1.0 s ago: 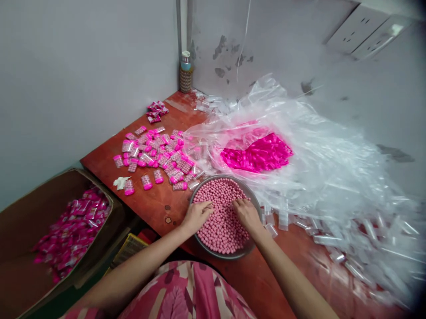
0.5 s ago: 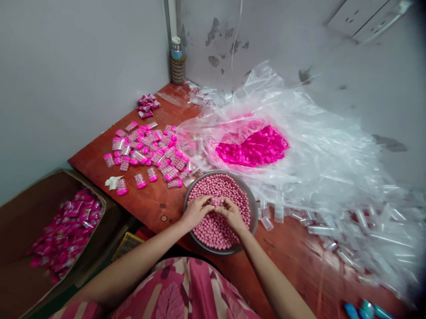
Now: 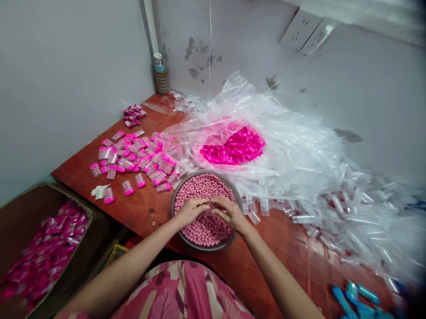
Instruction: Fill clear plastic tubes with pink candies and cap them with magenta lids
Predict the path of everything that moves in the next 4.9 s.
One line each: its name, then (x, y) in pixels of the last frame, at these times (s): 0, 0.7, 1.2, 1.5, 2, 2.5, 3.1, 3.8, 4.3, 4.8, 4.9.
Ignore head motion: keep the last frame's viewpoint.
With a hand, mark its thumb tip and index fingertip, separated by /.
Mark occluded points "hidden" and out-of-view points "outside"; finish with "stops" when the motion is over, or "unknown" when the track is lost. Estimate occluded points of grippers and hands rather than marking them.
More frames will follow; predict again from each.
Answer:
clear plastic tube: (210, 206) (210, 204) (207, 196) (210, 191) (219, 196) (216, 206) (206, 210) (211, 221) (200, 211) (184, 182) (174, 168)
magenta lid: hidden hidden hidden hidden (237, 177) (233, 195) (212, 205) (218, 223) (205, 205) (191, 177) (179, 163)
left hand: (208, 208)/(214, 204) (208, 204)/(213, 206) (204, 193)/(206, 191) (204, 183)/(211, 187) (219, 198)/(221, 193) (215, 209)/(220, 202) (210, 215)/(216, 210) (215, 228)/(216, 230) (203, 209)/(208, 204) (187, 182)/(189, 177) (179, 170)/(175, 161)
right hand: (213, 213)/(209, 203) (210, 210)/(211, 210) (240, 159)/(244, 159) (243, 152)/(246, 150) (242, 185)/(237, 179) (235, 205)/(230, 195) (217, 214)/(213, 207) (217, 233)/(205, 209) (199, 220)/(206, 198) (204, 210)/(217, 189) (233, 208)/(238, 199)

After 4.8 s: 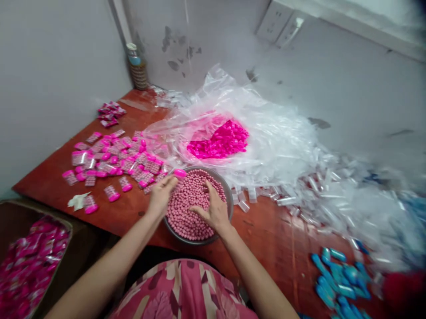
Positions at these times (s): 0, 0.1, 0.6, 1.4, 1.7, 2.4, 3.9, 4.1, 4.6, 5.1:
clear plastic tube: (173, 180) (161, 166) hidden hidden hidden hidden hidden hidden hidden hidden
magenta lid: (180, 174) (166, 161) hidden hidden hidden hidden hidden hidden hidden hidden
clear plastic tube: (244, 206) (244, 204) (244, 198) (199, 202) (193, 199) (203, 203) (196, 183) (199, 188) (202, 206) (203, 198)
magenta lid: hidden hidden hidden hidden hidden hidden (210, 162) (204, 183) (207, 203) (207, 195)
left hand: (177, 179)/(178, 174) (166, 168)/(162, 159) (205, 208)/(206, 201) (176, 199)/(177, 193) (189, 204)/(192, 197) (200, 204)/(204, 199) (194, 182)/(197, 178) (201, 189)/(204, 183) (206, 206)/(210, 205) (205, 200)/(211, 196)
right hand: (196, 205)/(207, 183) (225, 200)/(228, 190) (245, 210)/(243, 202) (196, 201)/(193, 200) (194, 204)/(192, 200) (206, 210)/(201, 198) (212, 165)/(208, 161) (207, 186)/(201, 178) (209, 206)/(204, 202) (212, 203)/(206, 191)

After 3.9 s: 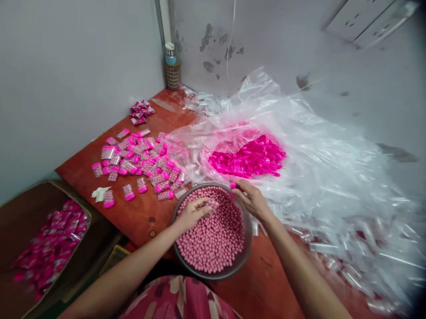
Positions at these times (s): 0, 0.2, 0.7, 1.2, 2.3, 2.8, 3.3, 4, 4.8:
clear plastic tube: (212, 205) (217, 218) (215, 257) (217, 255) (218, 249) (219, 247) (216, 254) (181, 185) hidden
magenta lid: (233, 185) (223, 213) (222, 241) (225, 235) (224, 239) (225, 237) (221, 243) (182, 175) hidden
clear plastic tube: hidden hidden hidden hidden hidden hidden hidden (265, 228) (235, 256)
left hand: (211, 207)/(215, 200) (218, 219)/(223, 210) (220, 246)/(225, 244) (222, 243)/(229, 236) (219, 239)/(227, 233) (220, 237)/(228, 233) (219, 239)/(227, 237) (180, 183)/(178, 173) (238, 249)/(240, 242)
right hand: (235, 190)/(230, 183) (226, 219)/(219, 205) (224, 247)/(219, 238) (230, 250)/(224, 230) (230, 233)/(221, 222) (234, 234)/(226, 222) (226, 236)/(221, 227) (262, 229)/(262, 228) (235, 265)/(233, 254)

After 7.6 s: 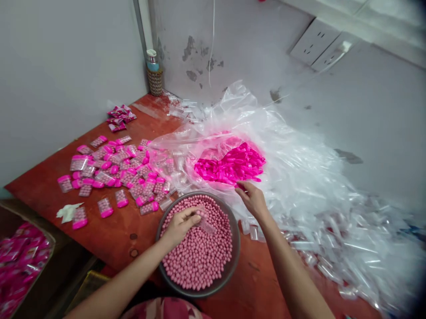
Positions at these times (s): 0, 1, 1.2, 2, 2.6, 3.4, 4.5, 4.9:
clear plastic tube: (202, 218) (207, 258) (203, 263) (202, 257) (205, 270) hidden hidden hidden
magenta lid: (237, 185) (215, 260) (210, 262) (218, 261) (212, 269) hidden hidden hidden
clear plastic tube: hidden hidden hidden hidden hidden (207, 229) (194, 230) (199, 244)
left hand: (200, 216)/(204, 209) (209, 264)/(216, 253) (204, 265)/(213, 255) (203, 259)/(211, 243) (209, 269)/(219, 258) (190, 242)/(194, 230) (178, 245)/(180, 230) (197, 244)/(201, 238)
right hand: (237, 188)/(236, 183) (218, 270)/(213, 252) (212, 273)/(206, 254) (231, 283)/(226, 250) (215, 266)/(210, 260) (203, 235)/(205, 233) (192, 238)/(191, 232) (204, 252)/(204, 235)

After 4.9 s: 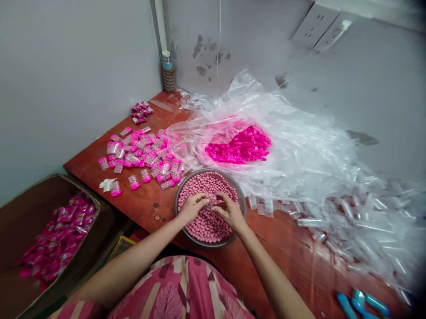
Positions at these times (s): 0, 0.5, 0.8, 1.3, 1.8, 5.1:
clear plastic tube: (211, 201) (217, 203) (216, 199) (214, 191) (224, 191) hidden
left hand: (209, 200)/(213, 198) (215, 204)/(219, 204) (211, 197)/(216, 194) (213, 185)/(218, 187) (222, 195)/(225, 190) unknown
right hand: (215, 207)/(214, 195) (219, 211)/(215, 202) (221, 204)/(220, 202) (256, 154)/(253, 155) (233, 188)/(231, 183) unknown

